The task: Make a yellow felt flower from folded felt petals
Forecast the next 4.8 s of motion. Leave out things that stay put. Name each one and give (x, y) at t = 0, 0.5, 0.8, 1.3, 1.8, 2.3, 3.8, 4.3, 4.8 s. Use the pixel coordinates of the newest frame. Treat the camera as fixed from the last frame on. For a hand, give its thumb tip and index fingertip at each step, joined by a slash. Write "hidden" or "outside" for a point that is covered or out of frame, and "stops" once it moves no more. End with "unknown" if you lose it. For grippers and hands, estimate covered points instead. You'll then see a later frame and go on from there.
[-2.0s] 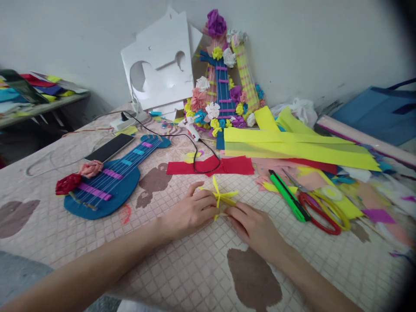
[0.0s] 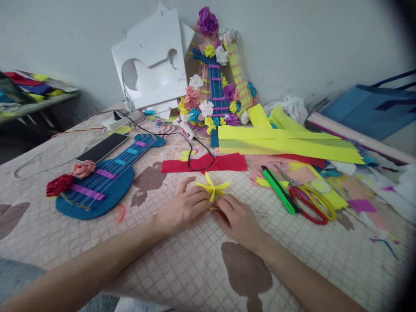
left hand: (209, 208)/(214, 209) (208, 205)/(213, 204) (210, 205)/(212, 205) (210, 205)/(211, 206) (211, 204)/(211, 205) (206, 201)/(212, 200) (211, 202)/(213, 204) stops

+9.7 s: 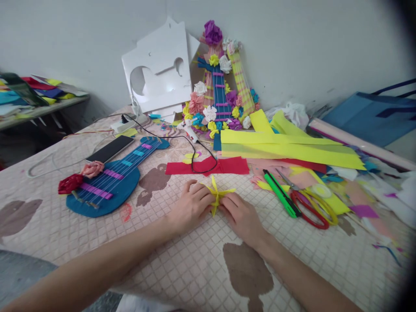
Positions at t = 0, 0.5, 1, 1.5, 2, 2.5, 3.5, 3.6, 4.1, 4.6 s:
yellow felt flower: (217, 194) (217, 199) (218, 200) (219, 200) (218, 203) (217, 206) (218, 205) (218, 205) (204, 203) (201, 209)
thin wooden skewer: hidden hidden hidden (255, 204) (259, 209) (263, 213) (230, 209) (233, 208) (248, 186) hidden
left hand: (213, 204)/(214, 205) (213, 204)/(214, 203) (213, 203)/(215, 204) (213, 204)/(215, 206) (214, 202)/(214, 204) (215, 205)/(214, 208) (215, 207)/(215, 209) (215, 206)/(214, 209) (201, 204)/(202, 206) (197, 210)/(198, 212)
right hand: (222, 206)/(219, 207) (223, 205)/(220, 208) (223, 205)/(222, 209) (220, 212)/(225, 219) (224, 209)/(222, 210) (222, 207)/(222, 214) (234, 210)/(234, 214) (240, 210)/(240, 214) (255, 192)/(254, 193) (219, 159)/(218, 160)

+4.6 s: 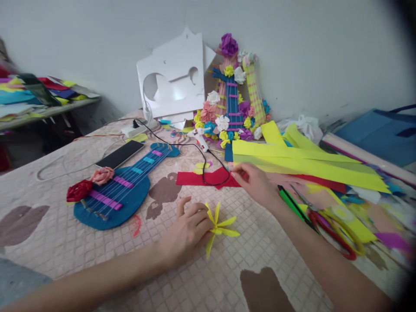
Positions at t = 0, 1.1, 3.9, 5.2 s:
yellow felt flower: (216, 228) (206, 226) (208, 222) (208, 223)
white hot glue gun: (200, 141) (262, 176) (269, 227) (203, 142)
left hand: (213, 229)/(213, 231) (202, 228)/(204, 228) (205, 223)/(205, 223) (205, 228)/(205, 225)
right hand: (234, 173)/(233, 173) (256, 194)/(259, 195) (272, 242)/(266, 224) (202, 151)/(204, 146)

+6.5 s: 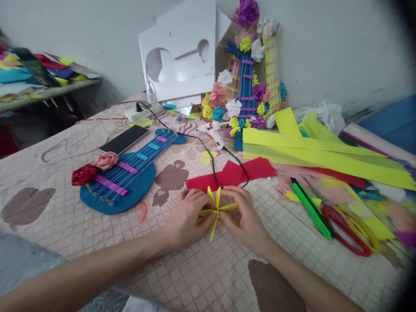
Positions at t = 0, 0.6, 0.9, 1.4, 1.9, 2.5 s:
yellow felt flower: (216, 211) (216, 213) (216, 212) (227, 210) (226, 211) (232, 211)
left hand: (213, 213)/(213, 212) (208, 215)/(214, 209) (201, 212)/(210, 211) (196, 180)/(197, 179) (198, 165)/(198, 165) (192, 159)/(192, 158)
right hand: (225, 213)/(220, 194) (246, 214)/(241, 200) (241, 212)/(235, 199) (247, 214)/(243, 215) (248, 216)/(244, 217) (252, 215)/(249, 217)

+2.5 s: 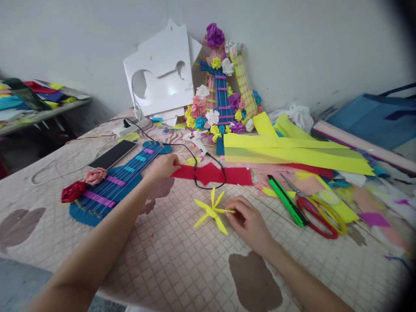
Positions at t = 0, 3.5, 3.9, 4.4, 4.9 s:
thin wooden skewer: (276, 211) hidden hidden (221, 216) (220, 229)
left hand: (178, 167)/(177, 167) (210, 214)/(207, 216) (212, 216)/(210, 212) (197, 212)/(202, 210) (212, 230)/(220, 228)
right hand: (230, 213)/(227, 215) (282, 210)/(278, 203) (264, 200)/(263, 202) (243, 224)/(234, 223) (234, 235)/(220, 232)

